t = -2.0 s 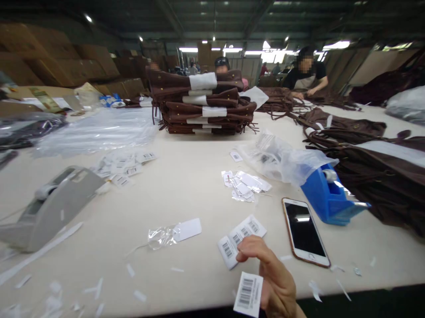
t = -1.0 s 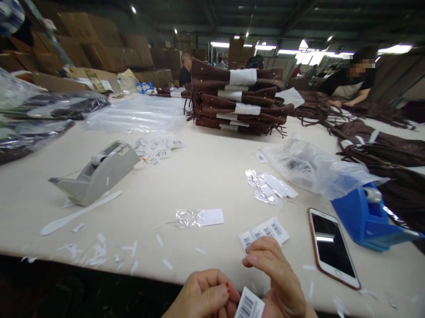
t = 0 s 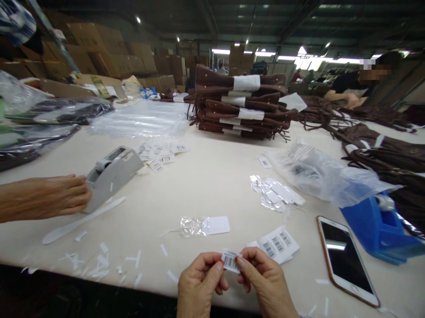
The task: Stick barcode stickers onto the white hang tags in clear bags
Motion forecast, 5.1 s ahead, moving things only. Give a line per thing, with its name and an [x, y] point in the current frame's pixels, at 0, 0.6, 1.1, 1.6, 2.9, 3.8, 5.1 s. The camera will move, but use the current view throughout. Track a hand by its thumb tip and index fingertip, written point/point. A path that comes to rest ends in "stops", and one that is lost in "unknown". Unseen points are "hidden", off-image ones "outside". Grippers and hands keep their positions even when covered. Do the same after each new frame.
barcode sticker: [230, 261] [217, 226] [219, 227] [218, 228] [213, 227] [208, 226] [268, 164]
white hang tag in clear bag: [211, 225] [211, 225] [211, 225] [211, 225] [209, 227] [209, 227] [267, 163]
left hand: [219, 258]/[220, 257] [205, 235]/[210, 235] [204, 234]/[209, 233] [202, 236]/[212, 226] [193, 233]/[194, 215] [207, 230]/[205, 222] [217, 204]/[212, 196]
right hand: [238, 258]/[238, 262] [220, 220]/[222, 225] [219, 219]/[221, 224] [220, 219]/[221, 225] [225, 233]/[226, 219] [228, 230]/[223, 220] [285, 161]/[281, 165]

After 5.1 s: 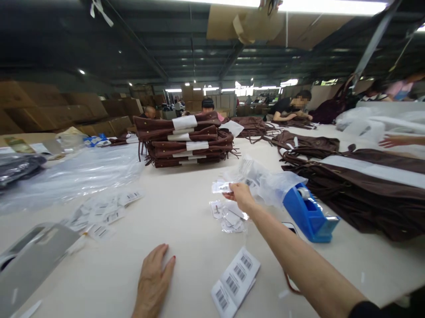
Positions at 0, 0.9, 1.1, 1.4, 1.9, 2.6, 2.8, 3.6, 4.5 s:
strip of barcode stickers: [236, 280] [256, 275] [252, 285] stops
white hang tag in clear bag: hidden hidden [233, 210] [232, 211] [230, 214] [218, 252] [216, 264] [195, 283] [188, 274]
left hand: [173, 256]/[170, 246] [253, 287]/[247, 272] [244, 278]/[237, 260] [228, 268]/[227, 257] [228, 270]/[229, 261] [223, 264]/[227, 271] [221, 276]/[223, 288] [197, 279]/[197, 288] [169, 296]/[183, 288]
right hand: [228, 185]/[227, 188] [246, 234]/[242, 228] [240, 215]/[240, 212] [237, 213]/[239, 209] [235, 218]/[234, 208] [222, 250]/[221, 249] [217, 250]/[218, 255] [203, 261]/[207, 270] [204, 259]/[203, 263]

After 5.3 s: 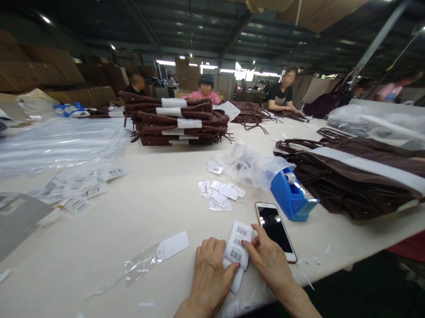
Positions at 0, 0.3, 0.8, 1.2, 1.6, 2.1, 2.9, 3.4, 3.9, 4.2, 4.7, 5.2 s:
strip of barcode stickers: [237, 247] [239, 242] [235, 243] [233, 240] [233, 235] [235, 242] [238, 246] [240, 261] [231, 261] [229, 246] stops
barcode sticker: hidden hidden hidden hidden hidden hidden hidden hidden hidden [223, 249] [223, 258] [222, 257]
left hand: [234, 264]/[229, 253] [235, 258]/[233, 247] [229, 240]/[229, 240] [225, 242]/[222, 226] [224, 242]/[220, 225] [227, 241]/[223, 224] [239, 252]/[240, 255] [225, 252]/[225, 265] [226, 262]/[222, 273] [222, 260]/[221, 265] [228, 264]/[228, 267] [230, 264]/[230, 267]
right hand: [247, 241]/[249, 227] [245, 236]/[250, 224] [245, 236]/[243, 233] [239, 244]/[241, 226] [234, 249]/[244, 228] [241, 238]/[241, 239] [247, 253]/[251, 225] [247, 249]/[235, 248] [237, 248]/[227, 236] [233, 270]/[228, 247] [230, 270]/[223, 257] [232, 263]/[224, 260]

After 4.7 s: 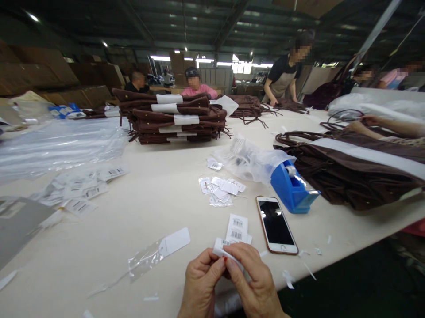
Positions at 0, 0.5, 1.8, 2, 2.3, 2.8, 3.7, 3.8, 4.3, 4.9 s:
barcode sticker: [224, 253] [222, 252] [227, 273] [225, 294] [214, 293] [186, 255] [168, 243] [168, 243] [171, 242] [169, 246]
left hand: [228, 259]/[229, 261] [231, 259]/[231, 261] [213, 251]/[218, 264] [220, 266]/[221, 276] [209, 277]/[205, 283] [169, 257]/[170, 256] [156, 257]/[165, 252] [156, 257]/[165, 252] [155, 260]/[169, 246] [158, 259]/[168, 246]
right hand: [231, 264]/[224, 252] [233, 257]/[225, 255] [231, 289]/[230, 239] [220, 295]/[212, 248] [216, 284]/[203, 250] [194, 247]/[197, 253] [174, 236]/[178, 243] [174, 236]/[177, 243] [177, 236]/[179, 243] [163, 265]/[169, 239]

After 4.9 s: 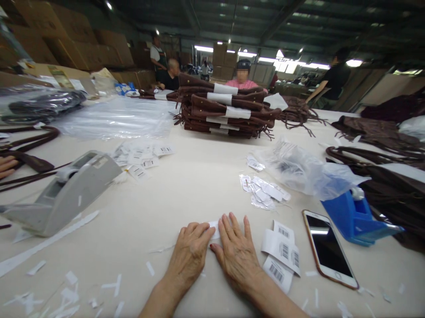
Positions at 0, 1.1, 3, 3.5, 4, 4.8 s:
white hang tag in clear bag: [214, 231] [210, 231] [258, 161] [254, 163] stops
barcode sticker: [217, 231] [214, 229] [260, 162] [254, 163] stops
left hand: [207, 239]/[216, 230] [204, 241]/[204, 226] unknown
right hand: [213, 246]/[216, 224] [223, 240]/[223, 223] [277, 158]/[275, 162] [299, 234]/[293, 225] [282, 262]/[283, 234] [279, 256]/[286, 233]

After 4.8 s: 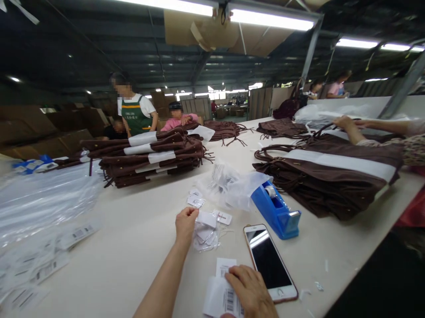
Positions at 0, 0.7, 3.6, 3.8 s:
white hang tag in clear bag: [206, 218] [182, 293] outside outside
left hand: [199, 208]/[198, 212] [157, 277]/[157, 279] outside outside
right hand: [224, 316]/[226, 276] [198, 305]/[205, 275] [154, 314]/outside [156, 315]/outside

